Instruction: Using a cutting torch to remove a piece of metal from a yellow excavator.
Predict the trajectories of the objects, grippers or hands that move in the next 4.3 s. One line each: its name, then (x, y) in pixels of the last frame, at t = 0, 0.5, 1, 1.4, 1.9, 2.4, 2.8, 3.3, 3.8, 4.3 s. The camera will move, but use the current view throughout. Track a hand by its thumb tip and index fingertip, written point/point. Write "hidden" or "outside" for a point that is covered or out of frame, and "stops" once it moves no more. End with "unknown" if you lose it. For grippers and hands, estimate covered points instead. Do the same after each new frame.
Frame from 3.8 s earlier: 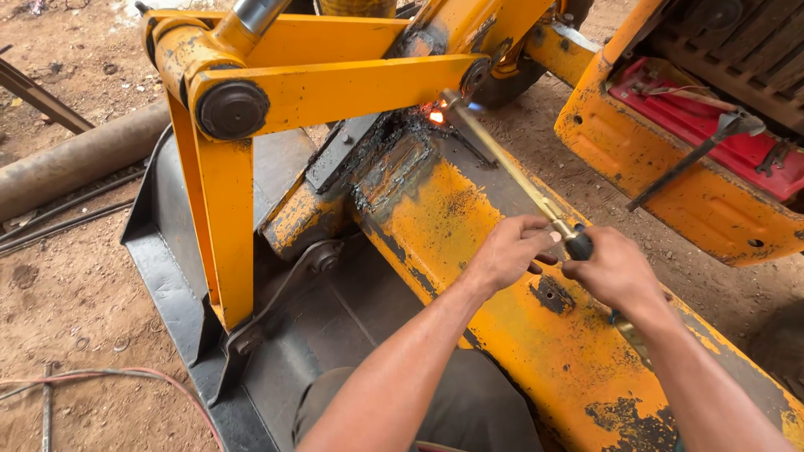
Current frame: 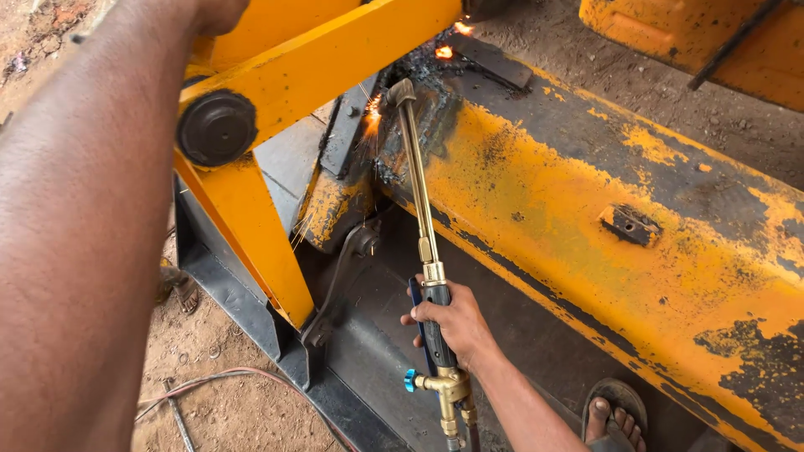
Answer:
brass cutting torch with hoses: (431, 264) (477, 247) (454, 249) (458, 271) outside hidden hidden hidden hidden hidden
right hand: (416, 311)/(420, 278) (436, 290)/(446, 252) (442, 300)/(449, 260) (463, 328)/(467, 279) (522, 440)/(523, 367) outside/(511, 415) outside unknown

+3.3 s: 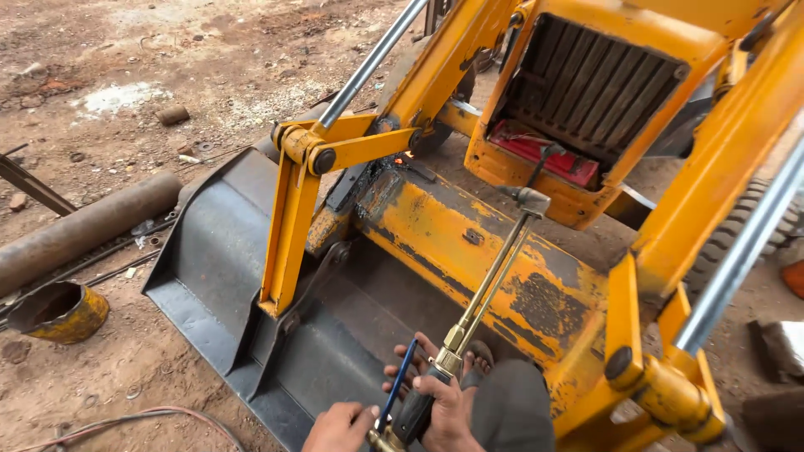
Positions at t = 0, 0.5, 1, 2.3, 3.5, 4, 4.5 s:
brass cutting torch with hoses: (451, 354) outside outside outside outside outside hidden
left hand: (377, 408)/(365, 427) outside outside outside outside outside outside
right hand: (420, 382)/(417, 336) outside/(391, 406) (427, 370)/(404, 358) (480, 442)/(483, 404) (457, 389)/(460, 365) unknown

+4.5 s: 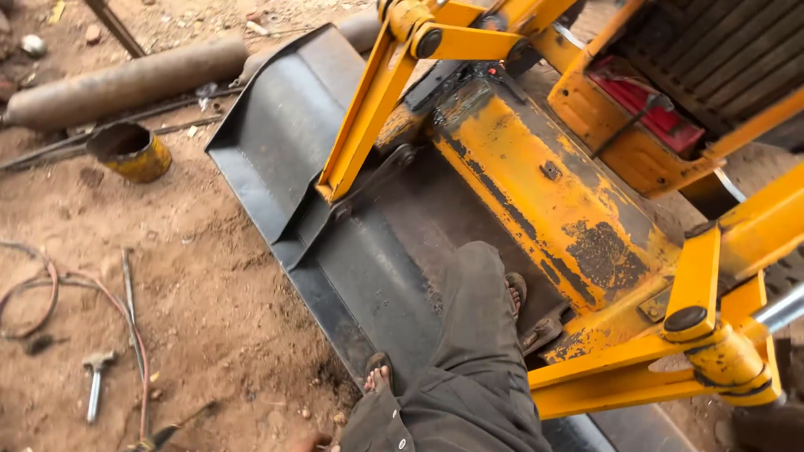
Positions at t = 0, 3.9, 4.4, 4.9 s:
left hand: (343, 437)/(333, 426) (382, 91)/(355, 80) (399, 81)/(381, 69) (407, 79)/(388, 70)

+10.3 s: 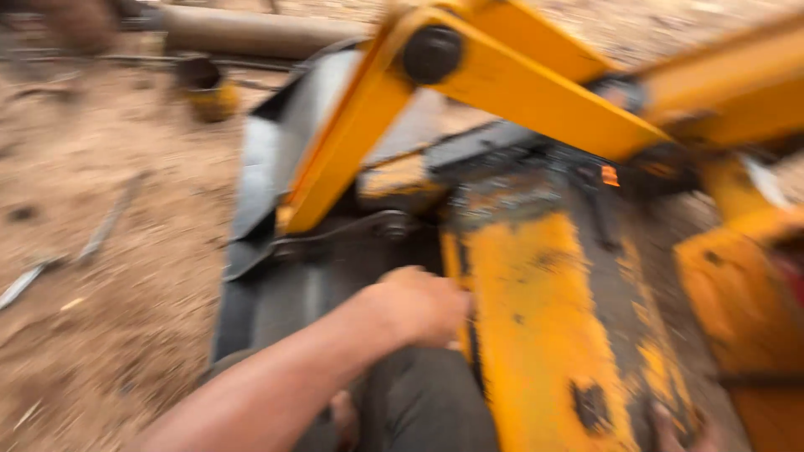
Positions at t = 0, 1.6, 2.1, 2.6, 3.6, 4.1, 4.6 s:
left hand: (454, 349)/(450, 321) (447, 359)/(447, 319) (464, 359)/(469, 317) (450, 356)/(443, 324) (440, 390)/(446, 375) unknown

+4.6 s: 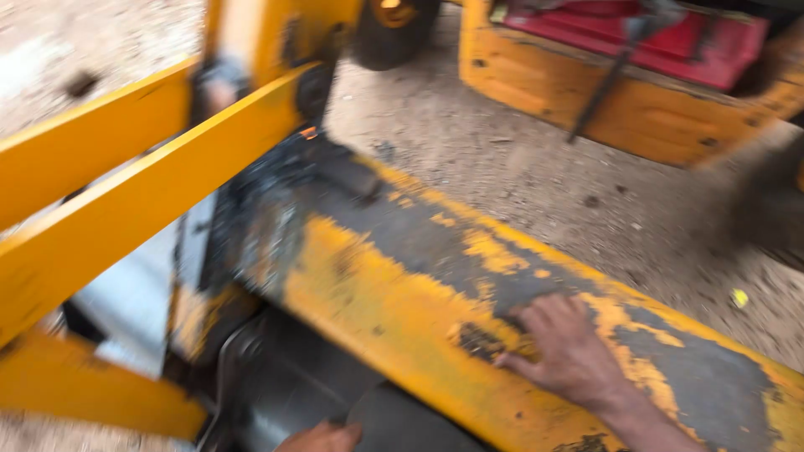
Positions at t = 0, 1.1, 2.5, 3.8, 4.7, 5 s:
right hand: (494, 371)/(504, 316) (472, 378)/(483, 325) (470, 379)/(489, 322) (347, 252)/(334, 234) (82, 83)/(4, 137) (325, 284)/(330, 288)

